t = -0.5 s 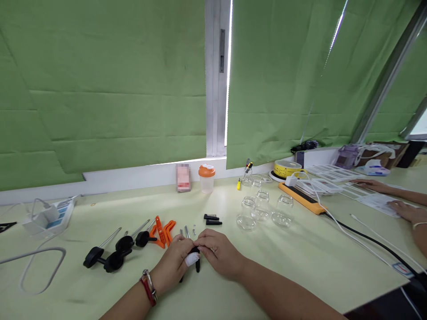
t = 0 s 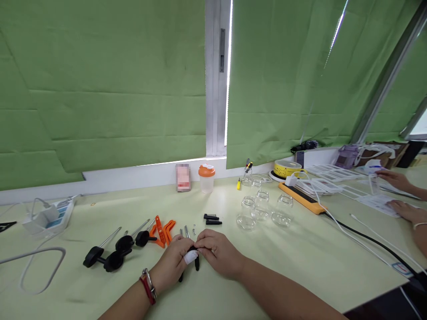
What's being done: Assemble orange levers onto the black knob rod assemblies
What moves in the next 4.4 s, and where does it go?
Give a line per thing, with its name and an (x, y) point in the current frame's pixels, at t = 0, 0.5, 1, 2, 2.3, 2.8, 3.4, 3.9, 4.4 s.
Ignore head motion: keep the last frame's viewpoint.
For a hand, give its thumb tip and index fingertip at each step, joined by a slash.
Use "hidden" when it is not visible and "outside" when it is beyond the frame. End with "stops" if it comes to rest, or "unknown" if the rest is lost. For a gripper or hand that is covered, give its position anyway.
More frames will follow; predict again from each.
black plastic sleeve: (196, 259) (194, 256) (193, 256) (191, 263) (188, 263) (181, 267) (181, 264) (181, 264) (181, 279)
black plastic sleeve: (181, 276) (181, 276) (181, 276) (179, 263) (177, 263) (173, 267) (173, 266) (174, 265) (175, 284)
left hand: (198, 249)/(193, 259) (194, 246)/(194, 254) (194, 242)/(194, 253) (186, 274)/(182, 254) (188, 281)/(183, 256) (186, 281)/(180, 260) (185, 279)/(188, 254) (186, 280)/(182, 264) (189, 259)/(188, 246)
right hand: (201, 249)/(191, 250) (198, 277)/(189, 244) (193, 277)/(188, 241) (190, 290)/(188, 251) (189, 289)/(186, 250) (181, 290)/(182, 257) (201, 240)/(199, 231) (219, 226)/(215, 221) (218, 227)/(213, 225)

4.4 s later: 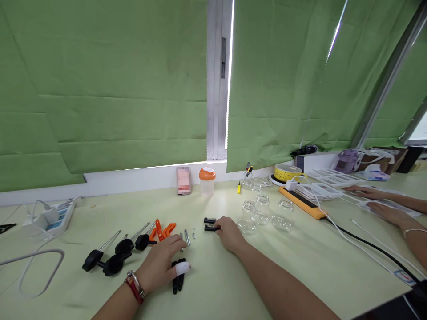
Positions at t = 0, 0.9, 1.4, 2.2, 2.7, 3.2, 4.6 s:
black plastic sleeve: (212, 228) (199, 255) (196, 258) (194, 264) (194, 265) (194, 264) (195, 256)
small metal spring: hidden (214, 226) (214, 226) (211, 229) (210, 233) (210, 234) hidden
left hand: (189, 264)/(188, 250) (195, 261)/(199, 252) (197, 257)/(199, 262) (197, 259)/(192, 267) (196, 258)/(192, 266) (196, 258)/(191, 266) (197, 260)/(196, 263)
right hand: (219, 231)/(213, 229) (208, 259)/(203, 256) (205, 251)/(200, 249) (214, 231)/(209, 228) (216, 237)/(210, 239) (212, 239)/(207, 234) (209, 253)/(206, 246)

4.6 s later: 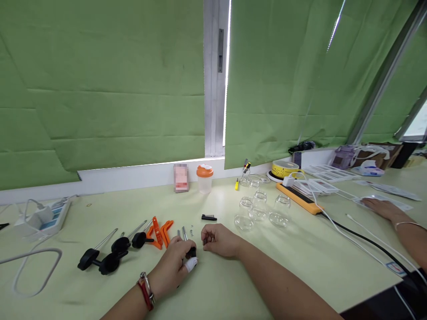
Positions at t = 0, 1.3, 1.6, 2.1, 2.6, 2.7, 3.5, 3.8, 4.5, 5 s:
left hand: (195, 257)/(193, 260) (192, 259)/(196, 256) (192, 259)/(197, 253) (192, 260)/(197, 254) (193, 260)/(198, 248) (192, 260)/(197, 248) (193, 262)/(196, 260) stops
right hand: (206, 250)/(203, 243) (208, 241)/(207, 233) (207, 243)/(209, 239) (206, 246)/(203, 244) (204, 253)/(202, 251) (204, 253)/(202, 251) (205, 251)/(203, 252) (204, 250)/(202, 250) (200, 243)/(198, 244) (195, 247)/(193, 247)

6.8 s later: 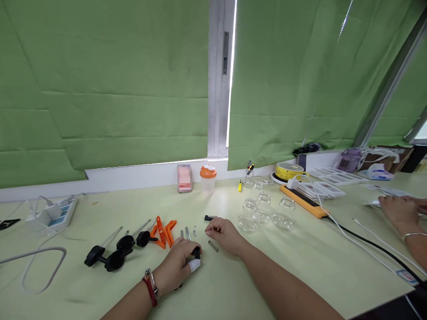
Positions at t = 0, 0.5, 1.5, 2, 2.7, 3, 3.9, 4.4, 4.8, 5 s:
small metal spring: (213, 246) (211, 242) (205, 241) (201, 240) (199, 240) (198, 242) hidden hidden hidden hidden
right hand: (207, 233)/(205, 235) (211, 246)/(207, 243) (207, 239)/(203, 244) (204, 232)/(199, 235) (202, 236)/(196, 239) (201, 239)/(194, 241) (201, 249)/(197, 251) (201, 249)/(197, 253) (201, 250)/(198, 256) (201, 251)/(198, 256)

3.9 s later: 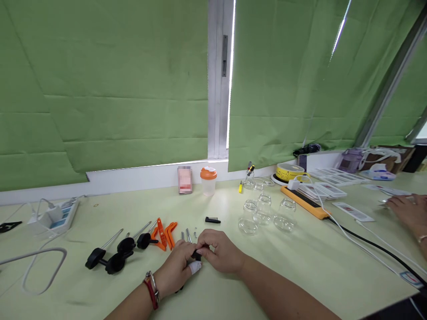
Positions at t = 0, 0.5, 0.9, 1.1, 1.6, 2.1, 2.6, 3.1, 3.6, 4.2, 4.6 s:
black plastic sleeve: (197, 256) (196, 256) (196, 256) (196, 256) (196, 255) (196, 255) (198, 265) (194, 265) (192, 266) stops
left hand: (197, 264)/(200, 262) (198, 264)/(200, 263) (198, 262)/(198, 265) (198, 262)/(198, 264) (198, 263)/(199, 265) (196, 264)/(198, 260) (196, 287)/(198, 243) (200, 281)/(203, 246) (200, 277)/(202, 251) (198, 276)/(202, 246) (199, 276)/(203, 245)
right hand: (202, 251)/(197, 253) (202, 251)/(198, 255) (202, 252)/(199, 258) (202, 253)/(199, 258) (201, 256)/(199, 258) (202, 253)/(200, 254) (198, 252)/(200, 250) (195, 254)/(197, 251) (195, 257)/(198, 252) stops

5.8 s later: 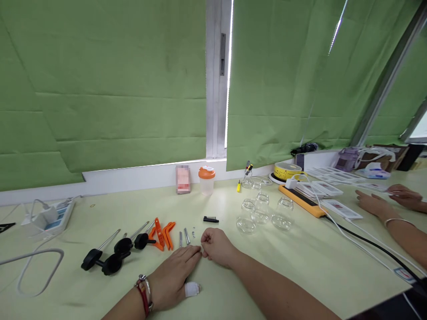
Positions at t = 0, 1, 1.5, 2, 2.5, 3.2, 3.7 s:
left hand: (200, 290)/(206, 256) (190, 271)/(197, 244) (186, 271)/(196, 246) (183, 279)/(196, 251) (181, 285)/(196, 254) (180, 278)/(193, 251) (178, 282)/(192, 252)

